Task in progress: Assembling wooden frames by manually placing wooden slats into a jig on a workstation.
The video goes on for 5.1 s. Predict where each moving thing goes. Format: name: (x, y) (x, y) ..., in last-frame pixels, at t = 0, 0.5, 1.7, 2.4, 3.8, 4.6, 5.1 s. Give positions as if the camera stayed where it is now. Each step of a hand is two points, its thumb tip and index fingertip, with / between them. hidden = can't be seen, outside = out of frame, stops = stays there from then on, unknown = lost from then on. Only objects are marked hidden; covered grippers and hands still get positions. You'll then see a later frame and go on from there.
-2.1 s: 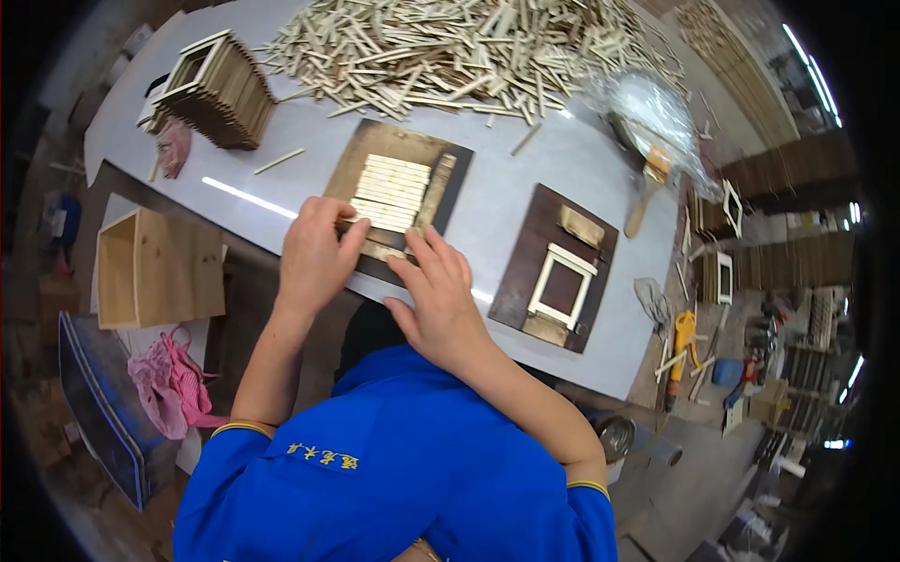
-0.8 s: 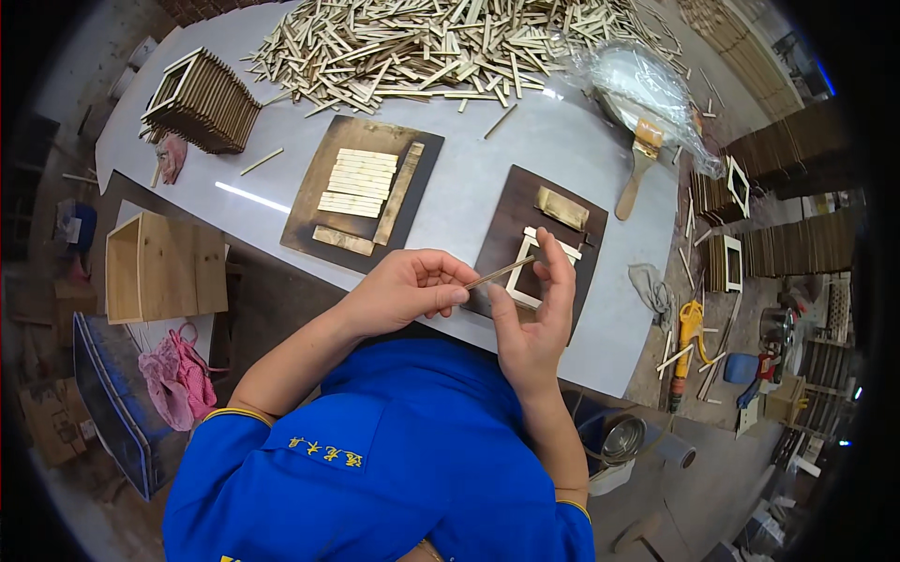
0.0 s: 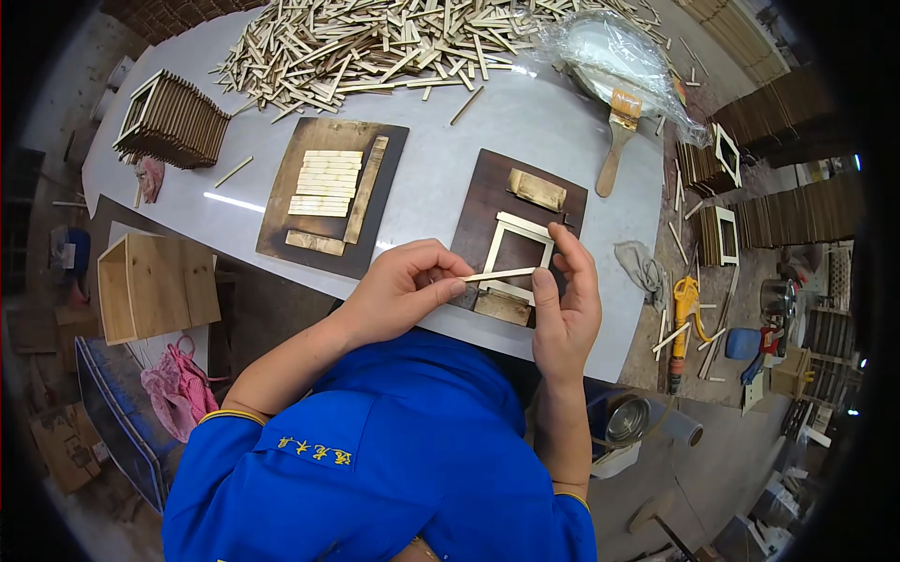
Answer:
thin wooden slat: (499, 274) (488, 288) (513, 273) (506, 285) (499, 290) (505, 292) (508, 291)
left hand: (456, 287)/(468, 283) (450, 268)/(469, 265) (462, 280)/(471, 272) (460, 282)/(471, 274) (454, 301)/(472, 282) (471, 311)/(489, 283) (481, 261)/(498, 227)
right hand: (534, 273)/(554, 230) (510, 294)/(507, 250) (539, 293)/(569, 237) (539, 312)/(544, 284) (485, 323)/(505, 290) (498, 329)/(522, 292) (543, 296)/(556, 255)

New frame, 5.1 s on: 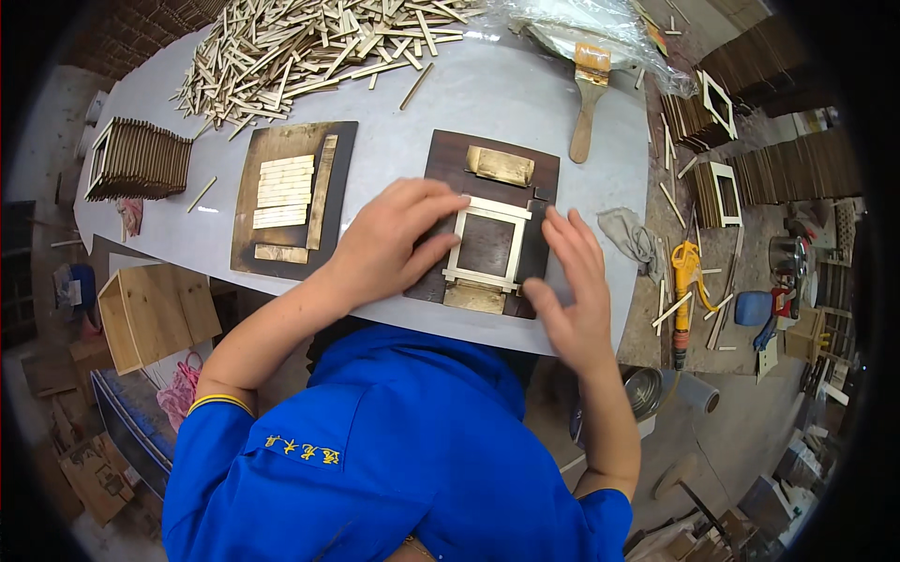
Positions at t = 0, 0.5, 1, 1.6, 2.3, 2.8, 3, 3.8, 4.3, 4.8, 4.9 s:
square wooden frame: (487, 244) (487, 244) (487, 245) (452, 198) (392, 182) (373, 184) (370, 184) (348, 165) (284, 143) (102, 133) (90, 139)
thin wooden slat: (482, 278) (482, 278) (482, 279) (445, 217) (387, 199) (370, 209) (368, 209) (346, 195) (284, 175) (103, 165) (93, 167)
square wooden frame: (726, 194) (726, 194) (726, 194) (726, 194) (725, 190) (724, 192) (725, 193) (691, 185) (521, 216) (474, 211) (473, 208)
left hand: (451, 248)/(464, 211) (473, 222)/(490, 188) (451, 236)/(436, 235) (427, 191)/(401, 209) (373, 180)/(349, 198) (345, 171)/(324, 187) (343, 169)/(322, 185) (318, 159)/(302, 172) (259, 143)/(248, 161) (91, 145)/(91, 161) (82, 149)/(83, 166)
right hand: (521, 280)/(530, 234) (524, 238)/(511, 203) (518, 240)/(511, 206) (681, 210)/(702, 179) (715, 212)/(722, 205) (717, 215)/(721, 209) (718, 215)/(723, 209) (679, 221)/(686, 206) (504, 260)/(505, 229) (471, 256)/(459, 228) (471, 254)/(458, 229)

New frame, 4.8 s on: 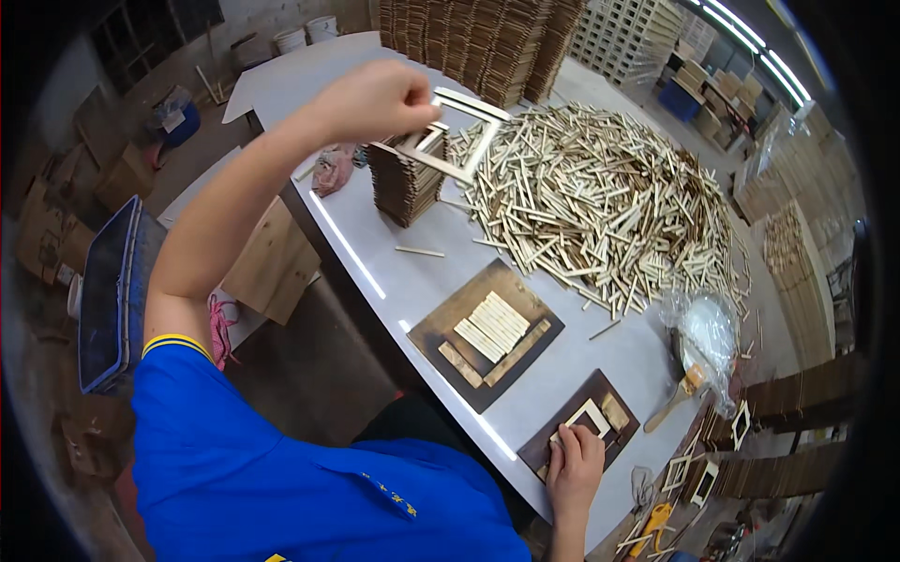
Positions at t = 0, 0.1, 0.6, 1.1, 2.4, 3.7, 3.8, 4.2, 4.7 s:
square wooden frame: (453, 135) (425, 112) (407, 130) (406, 133) (412, 129) stops
thin wooden slat: (435, 162) (408, 136) (394, 145) (392, 146) (373, 138) hidden hidden hidden hidden
thin wooden slat: (509, 309) (509, 309) (509, 309) (509, 309) (509, 304) (587, 431) (592, 428) (599, 423) (597, 419)
left hand: (424, 118)/(403, 125) (401, 100)/(382, 108) (391, 117)/(372, 121) (393, 120)/(372, 124) (478, 294)/(480, 288) (557, 424)/(569, 420) (560, 421)/(571, 418) (569, 411)/(583, 410) (567, 406)/(581, 401)
right hand: (554, 447)/(564, 428) (555, 446)/(562, 428) (556, 445)/(563, 428) (556, 445)/(563, 429) (569, 473)/(584, 458) (558, 464)/(586, 450) (558, 463)/(592, 446) (562, 463)/(603, 430) (559, 463)/(596, 427)

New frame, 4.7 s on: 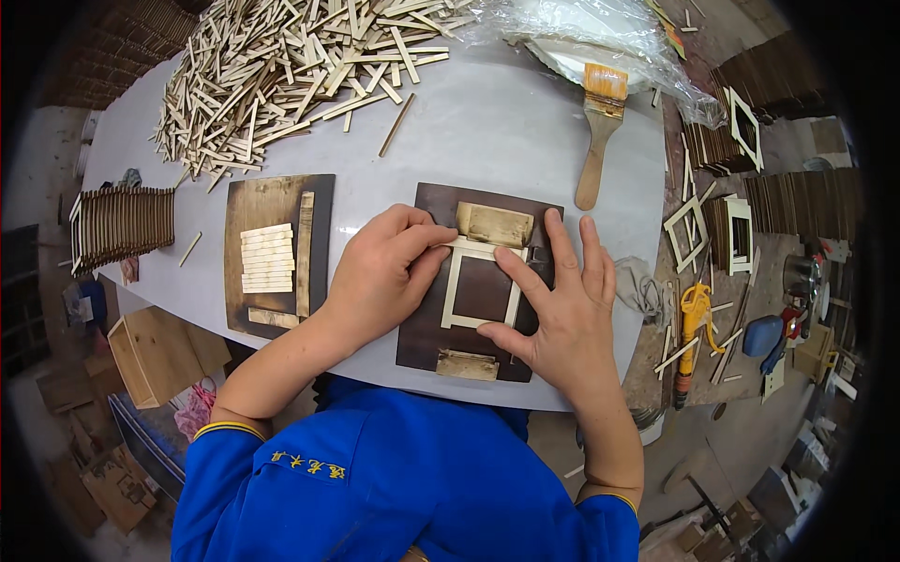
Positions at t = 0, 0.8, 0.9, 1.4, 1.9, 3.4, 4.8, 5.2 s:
thin wooden slat: (485, 249) (488, 249) (492, 250) (497, 250) (487, 273) stops
thin wooden slat: (267, 289) (267, 289) (267, 289) (267, 289) (267, 289) (274, 293) (475, 340) (470, 337)
left hand: (433, 256)/(447, 238) (440, 283)/(453, 246) (453, 290)/(463, 247) (474, 305)/(481, 241) (445, 345)/(457, 313) (252, 291)/(259, 278) (427, 336)/(439, 329) (428, 336)/(439, 330)
right hand: (491, 324)/(500, 254) (486, 326)/(513, 253) (485, 328)/(513, 253) (480, 330)/(511, 250) (481, 363)/(492, 322) (319, 362)/(296, 318) (490, 350)/(499, 315) (472, 363)/(474, 336)

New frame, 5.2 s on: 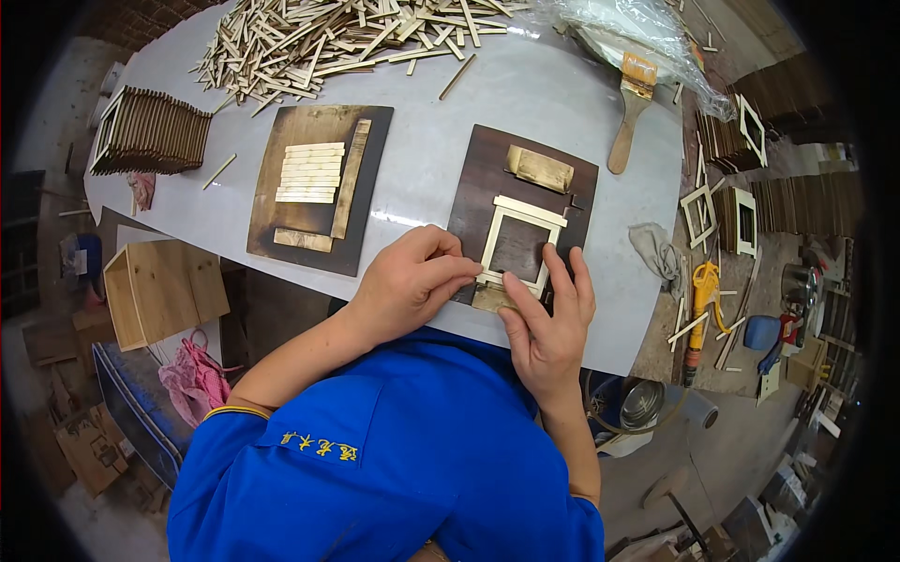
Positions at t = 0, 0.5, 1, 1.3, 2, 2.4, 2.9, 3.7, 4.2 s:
square wooden frame: (520, 249) (520, 249) (520, 249) (520, 249) (520, 249) (520, 249) (520, 248) (457, 194) (138, 129)
thin wooden slat: (530, 211) (530, 211) (530, 211) (530, 211) (530, 211) (530, 211) (527, 209) (465, 160) (139, 89)
thin wooden slat: (502, 280) (500, 280) (507, 281) (508, 282) (505, 284) (505, 284) (508, 284) (445, 234) (142, 172)
left hand: (458, 279)/(472, 272) (456, 298)/(473, 275) (469, 309)/(485, 274) (475, 309)/(492, 271) (507, 229)/(526, 190) (496, 212)/(493, 186) (484, 228)/(467, 234) (416, 177)/(401, 188) (126, 133)/(123, 157)
right hand: (500, 309)/(506, 280) (498, 306)/(506, 279) (504, 313)/(517, 282) (506, 311)/(526, 271) (548, 252)/(546, 209) (545, 248)/(537, 213) (549, 254)/(559, 201) (718, 235)/(734, 218) (739, 229)/(742, 222)

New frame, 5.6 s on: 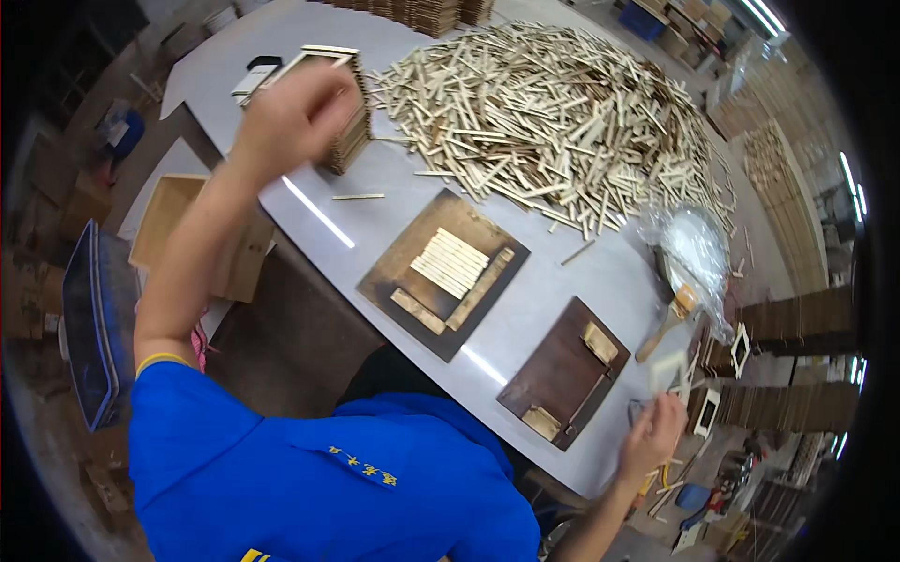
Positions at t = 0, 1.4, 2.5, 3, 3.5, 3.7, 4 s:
square wooden frame: (669, 377) (568, 369) (564, 373) stops
thin wooden slat: (464, 243) (441, 221) (546, 379) (548, 372) (564, 365) stops
left hand: (350, 109)/(343, 102) (407, 224)/(416, 215) (535, 374)/(550, 367) (536, 367)/(550, 360) (547, 356)/(562, 351) (550, 346)/(562, 342) (547, 342)/(561, 336)
right hand: (649, 407)/(660, 391) (561, 399)/(571, 389) (545, 402)/(564, 398) (545, 404)/(568, 393) (548, 401)/(590, 373) (543, 403)/(585, 366) (544, 404)/(583, 364)

